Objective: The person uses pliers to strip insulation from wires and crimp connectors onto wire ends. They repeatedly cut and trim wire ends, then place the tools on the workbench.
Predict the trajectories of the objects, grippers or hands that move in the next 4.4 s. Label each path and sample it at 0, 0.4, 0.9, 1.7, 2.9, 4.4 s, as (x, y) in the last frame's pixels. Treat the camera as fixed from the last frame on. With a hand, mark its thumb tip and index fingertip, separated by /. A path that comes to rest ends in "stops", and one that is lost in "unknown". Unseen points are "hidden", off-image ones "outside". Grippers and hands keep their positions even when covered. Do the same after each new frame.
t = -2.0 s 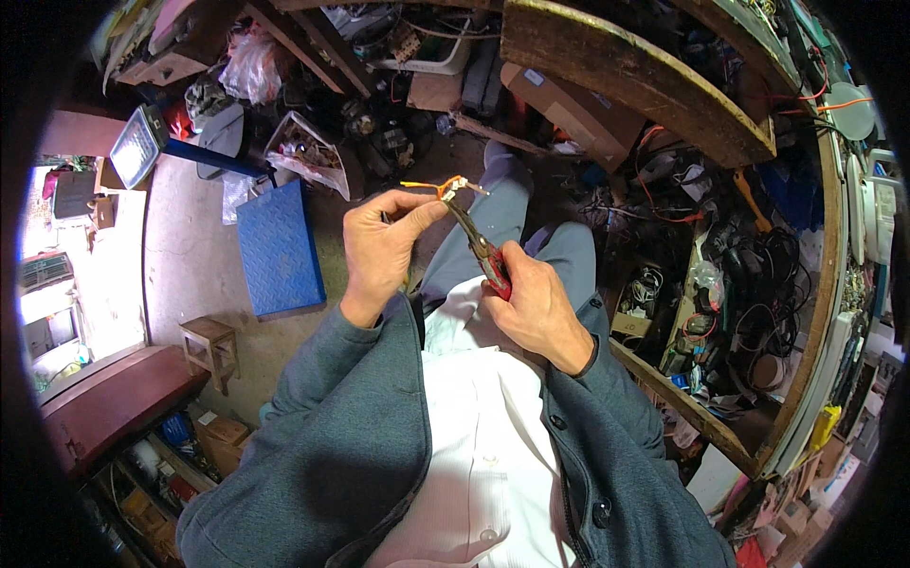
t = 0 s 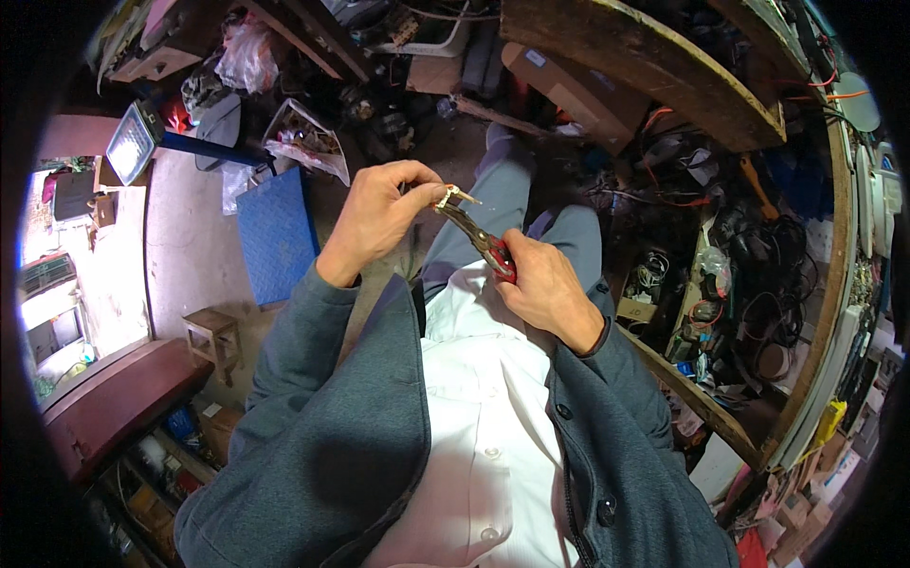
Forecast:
red-handled cutting pliers: (488, 246) (482, 252) (492, 240) (561, 176) outside (558, 122)
yellow-handled pliers: hidden hidden hidden (429, 261) (401, 257) (432, 232)
orange wire with white connectors: (452, 195) (452, 198) (437, 178) (495, 205) (448, 175) (469, 140)
left hand: (439, 190)/(439, 193) (439, 194)/(439, 193) (430, 175)/(429, 177) (486, 212)/(488, 209) (440, 180)/(444, 183) (458, 144)/(469, 138)
right hand: (503, 275)/(516, 260) (491, 281)/(509, 273) (501, 271)/(515, 254) (497, 209)/(517, 187) outside (502, 156)/(512, 149)

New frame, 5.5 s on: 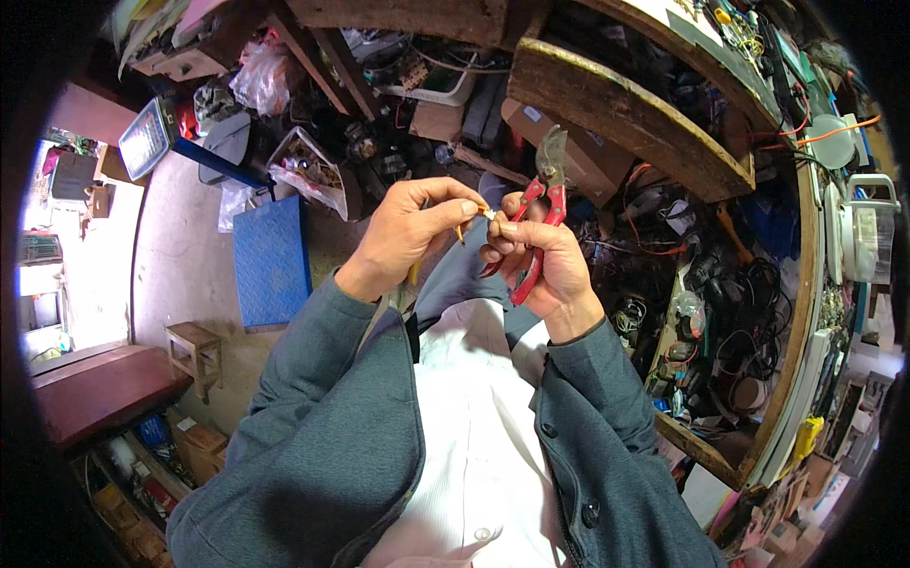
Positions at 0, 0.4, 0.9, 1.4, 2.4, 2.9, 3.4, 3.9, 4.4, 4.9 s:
red-handled cutting pliers: (546, 196) (543, 202) (524, 208) (515, 239) (498, 241) (495, 243) (488, 248) stops
yellow-handled pliers: (415, 266) (421, 268) (427, 270) (422, 272) (426, 278) (431, 279) (435, 283) stops
orange wire with white connectors: (483, 213) (475, 213) (442, 182) (467, 190) (469, 171) (460, 183) (452, 193) stops
left hand: (470, 203)/(483, 207) (484, 225)/(490, 208) (451, 187)/(462, 197) (451, 205)/(462, 195) (456, 211)/(462, 200) (457, 216)/(461, 204) (456, 225)/(463, 210) (462, 225)/(469, 211) (468, 225)/(473, 215) (462, 227)/(466, 218)
right hand: (510, 224)/(515, 208) (507, 220)/(513, 210) (487, 243)/(500, 227) (494, 268)/(511, 242) (511, 277)/(521, 240) (509, 278)/(520, 239) (502, 282)/(512, 248) (509, 283)/(517, 256) (508, 283)/(519, 264) (509, 285)/(518, 266)

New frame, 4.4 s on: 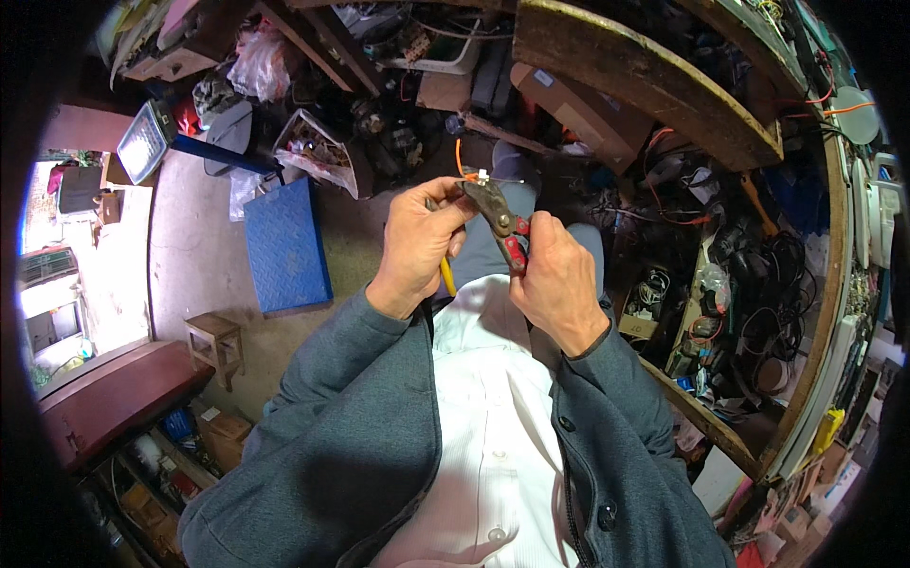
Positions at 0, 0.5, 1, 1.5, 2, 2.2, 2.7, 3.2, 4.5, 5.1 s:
red-handled cutting pliers: (506, 226) (504, 228) (504, 228) (503, 226) (503, 221) (502, 219) (506, 220) (504, 216) (686, 48) outside
orange wire with white connectors: (466, 169) (464, 167) (465, 167) (465, 158) (468, 151) (461, 152) (461, 150) (448, 152) hidden hidden
left hand: (477, 198)/(482, 188) (471, 201)/(475, 191) (471, 201)/(474, 197) (469, 200)/(473, 193) (471, 195)/(473, 190) (469, 195)/(471, 188) (468, 192)/(471, 185) (462, 190)/(464, 183) (633, 117)/(638, 112) (654, 23)/(641, 18)
right hand: (524, 259)/(535, 238) (525, 261)/(534, 240) (524, 258)/(534, 241) (528, 253)/(534, 239) (519, 256)/(530, 237) (519, 253)/(529, 222) (531, 249)/(543, 242) (526, 247)/(537, 216) (648, 78)/(664, 81) outside

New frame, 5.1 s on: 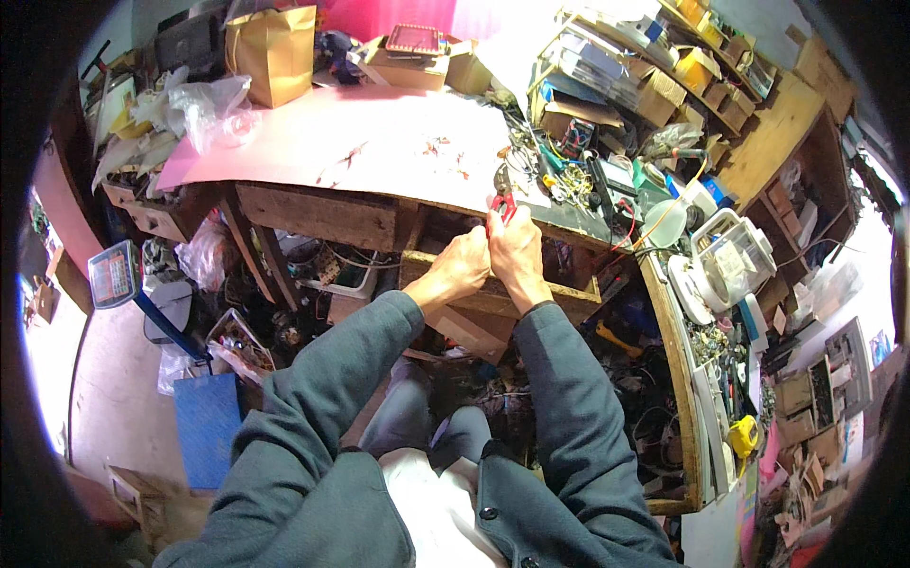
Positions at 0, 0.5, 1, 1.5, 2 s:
left hand: (489, 249)/(482, 247) (494, 253)/(488, 249) (512, 268)/(518, 264) (519, 266)/(529, 253) (521, 265)/(530, 250)

